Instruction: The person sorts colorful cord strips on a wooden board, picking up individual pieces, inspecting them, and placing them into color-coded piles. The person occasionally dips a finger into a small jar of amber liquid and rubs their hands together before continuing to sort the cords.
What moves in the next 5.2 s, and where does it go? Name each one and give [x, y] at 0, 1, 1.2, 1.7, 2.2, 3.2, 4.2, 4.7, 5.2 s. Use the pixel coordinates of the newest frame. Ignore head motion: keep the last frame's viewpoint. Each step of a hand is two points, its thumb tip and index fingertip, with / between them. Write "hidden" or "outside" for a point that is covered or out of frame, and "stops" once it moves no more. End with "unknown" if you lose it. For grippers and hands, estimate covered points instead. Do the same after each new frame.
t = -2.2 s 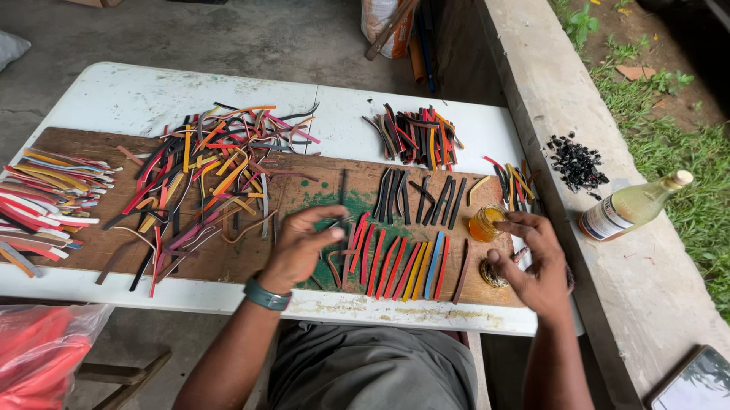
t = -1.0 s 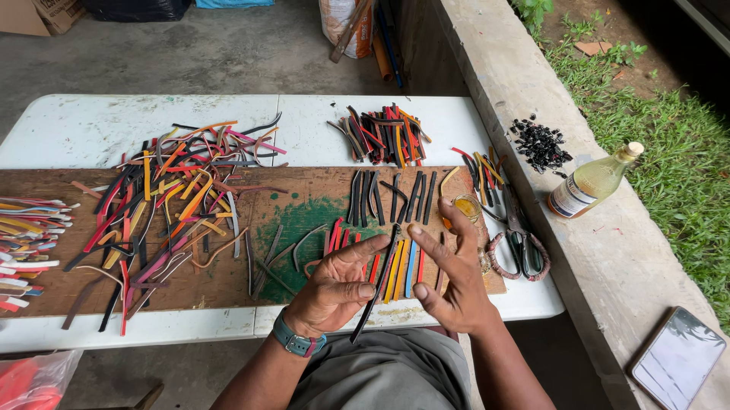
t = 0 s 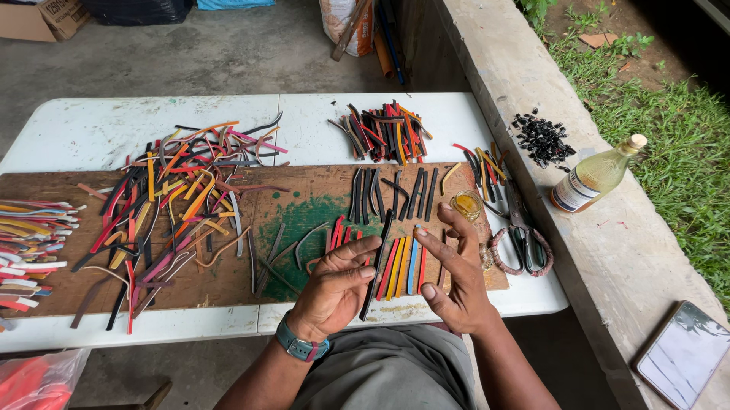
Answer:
black cord strip: [378, 264] [376, 276] [372, 271] [379, 263] [378, 256] [374, 234] [383, 260] [377, 266] [344, 200]
left hand: [369, 272]/[376, 243] [368, 280]/[374, 241] [366, 278]/[374, 239] [367, 270]/[370, 251] [365, 267]/[370, 246] [363, 277]/[371, 226] [369, 300]/[377, 244] [367, 305]/[380, 251] [343, 225]/[342, 188]
right hand: [424, 289]/[420, 236] [400, 290]/[394, 243] [395, 315]/[383, 271] [396, 305]/[390, 258] [400, 318]/[388, 273] [390, 321]/[382, 287] [400, 296]/[394, 249] [406, 292]/[400, 247] [463, 262]/[473, 212]

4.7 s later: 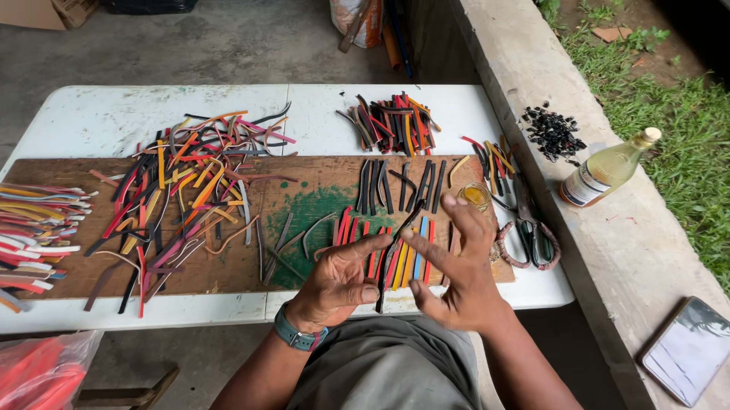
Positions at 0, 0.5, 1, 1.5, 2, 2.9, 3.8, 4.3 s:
black cord strip: [388, 253] [354, 189] [356, 180] [351, 184] stops
dark brown cord strip: hidden hidden hidden hidden hidden hidden [149, 139] [319, 221]
left hand: [375, 293]/[389, 240] [351, 215]/[350, 178] [349, 197]/[356, 171] [277, 170]/[278, 149] [196, 189]/[190, 178] [191, 223]/[190, 222] [157, 153]/[148, 155] [320, 208]/[312, 197]
right hand: [415, 281]/[410, 236] [472, 252]/[483, 202] [480, 265]/[493, 220] [477, 260]/[488, 219] [458, 257]/[467, 218] [487, 214]/[495, 186] [474, 217]/[472, 203] [457, 254]/[458, 202]

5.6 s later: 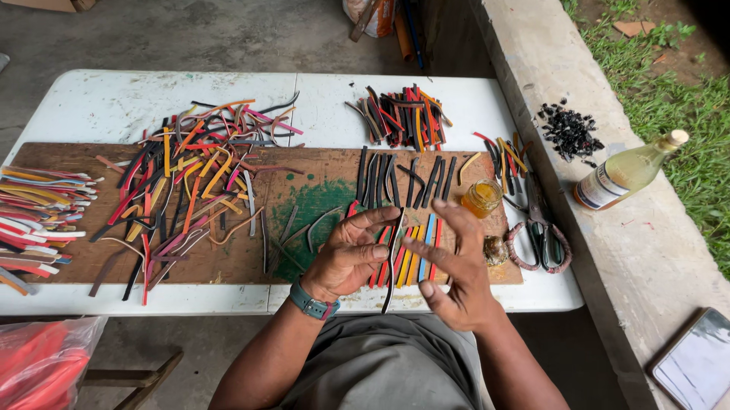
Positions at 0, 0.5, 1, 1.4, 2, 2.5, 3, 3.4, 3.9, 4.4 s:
dark brown cord strip: [391, 260] [388, 263] [392, 239] [394, 229] [397, 220] [399, 240] [356, 188] [352, 174] stops
crusty round jar lid: [493, 251] [493, 251] [493, 251] [493, 251] [493, 251] [493, 251] [493, 251] [493, 251] [493, 251] [505, 240]
left hand: [383, 253]/[396, 211] [383, 251]/[396, 213] [385, 240]/[390, 204] [394, 243]/[386, 186] [400, 258]/[395, 186] [391, 274]/[402, 195] [357, 213]/[355, 154] [349, 186]/[358, 145] [337, 169]/[340, 128] [460, 212]/[450, 167]
right hand: [417, 281]/[405, 235] [414, 273]/[409, 225] [420, 292]/[407, 247] [417, 294]/[403, 236] [416, 302]/[411, 250] [413, 322]/[404, 273] [469, 260]/[477, 210] [463, 284]/[476, 238] [488, 257]/[524, 215] [493, 253]/[515, 207]

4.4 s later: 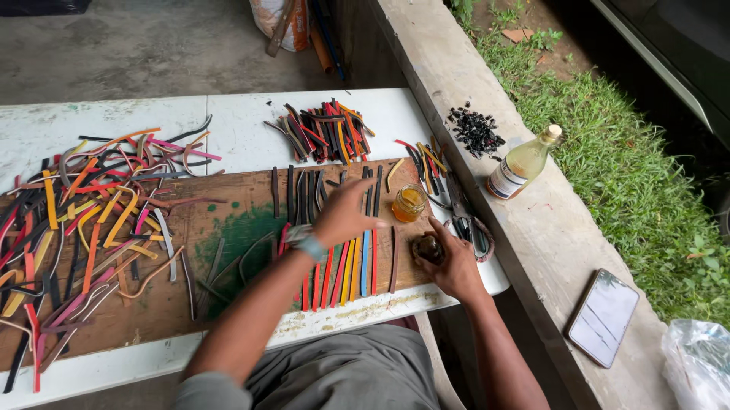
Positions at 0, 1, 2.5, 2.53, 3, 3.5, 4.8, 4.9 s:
small glass jar of amber liquid: [408, 204] [326, 289] [426, 209] [422, 206] stops
crusty round jar lid: [428, 247] [341, 262] [428, 197] stops
left hand: [382, 225]/[368, 181] [329, 313]/[346, 283] [333, 293]/[336, 283] [332, 292]/[336, 283] [258, 226]/[242, 181] [266, 246]/[251, 197] [302, 217]/[319, 217] [268, 223]/[306, 192]
right hand: [418, 261]/[432, 215] [355, 291]/[345, 233] [413, 211]/[461, 178] [411, 210]/[462, 177] [276, 304]/[271, 236] [299, 253]/[270, 200] [295, 284]/[288, 272] [292, 258]/[292, 253]

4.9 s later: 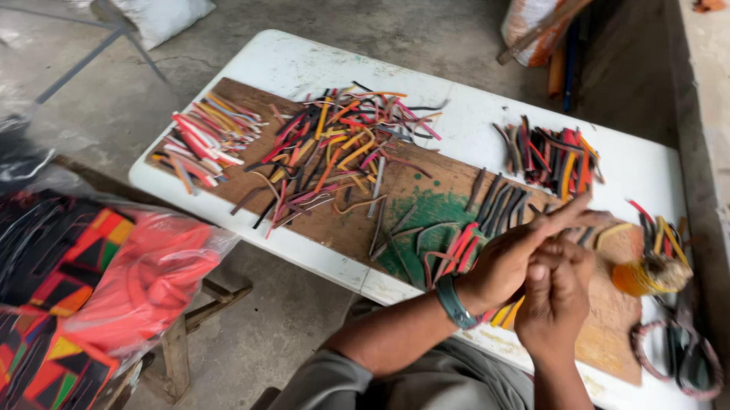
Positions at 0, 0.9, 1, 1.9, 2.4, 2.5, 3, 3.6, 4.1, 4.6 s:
left hand: [536, 219]/[575, 209] [536, 212]/[518, 177] [525, 204]/[514, 177] [495, 193]/[500, 152] [523, 217]/[508, 179] [523, 216]/[515, 182] [482, 179]/[534, 151] [518, 166]/[577, 124] [447, 170]/[465, 134] [563, 315]/[576, 296]
right hand: [532, 259]/[528, 256] [506, 275]/[516, 228] [505, 288]/[502, 262] [483, 289]/[499, 228] [501, 274]/[508, 228] [504, 270]/[512, 242] [523, 282]/[497, 243] [493, 323]/[524, 235] [585, 334]/[531, 322] [609, 313]/[600, 326]

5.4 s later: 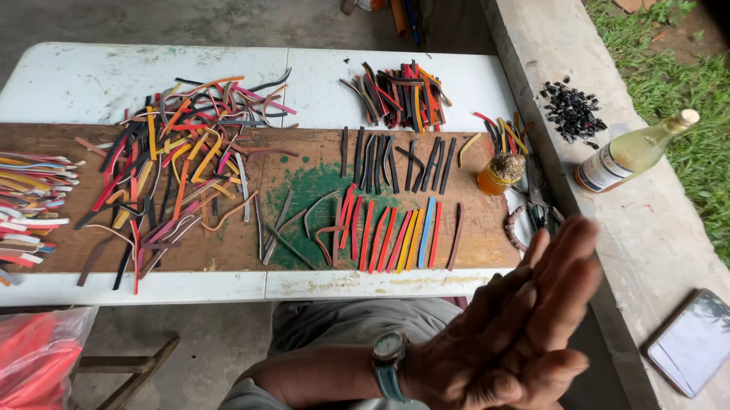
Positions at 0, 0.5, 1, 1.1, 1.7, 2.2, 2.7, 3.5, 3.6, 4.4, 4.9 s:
black cord strip: [447, 165] [447, 165] [447, 165] [447, 165] [447, 165] [447, 165] [447, 165] [447, 165] [464, 144] [409, 180] [336, 213]
left hand: [581, 405]/[593, 288] [509, 318]/[537, 224] [566, 338]/[581, 256] [590, 358]/[587, 269] [451, 341]/[457, 314] [438, 267]/[438, 254] [450, 184]/[448, 187] [445, 184]/[443, 187] [443, 183]/[443, 184] [394, 165]/[380, 151] [325, 220]/[318, 207]
right hand: [447, 285]/[458, 242] [451, 282]/[464, 250] [571, 277]/[608, 259] [602, 273]/[634, 260] [576, 247]/[597, 229] [582, 244]/[579, 232] [616, 238]/[636, 221] [603, 234]/[611, 226] [607, 237]/[616, 229] [495, 224]/[513, 192] [462, 149]/[457, 128]

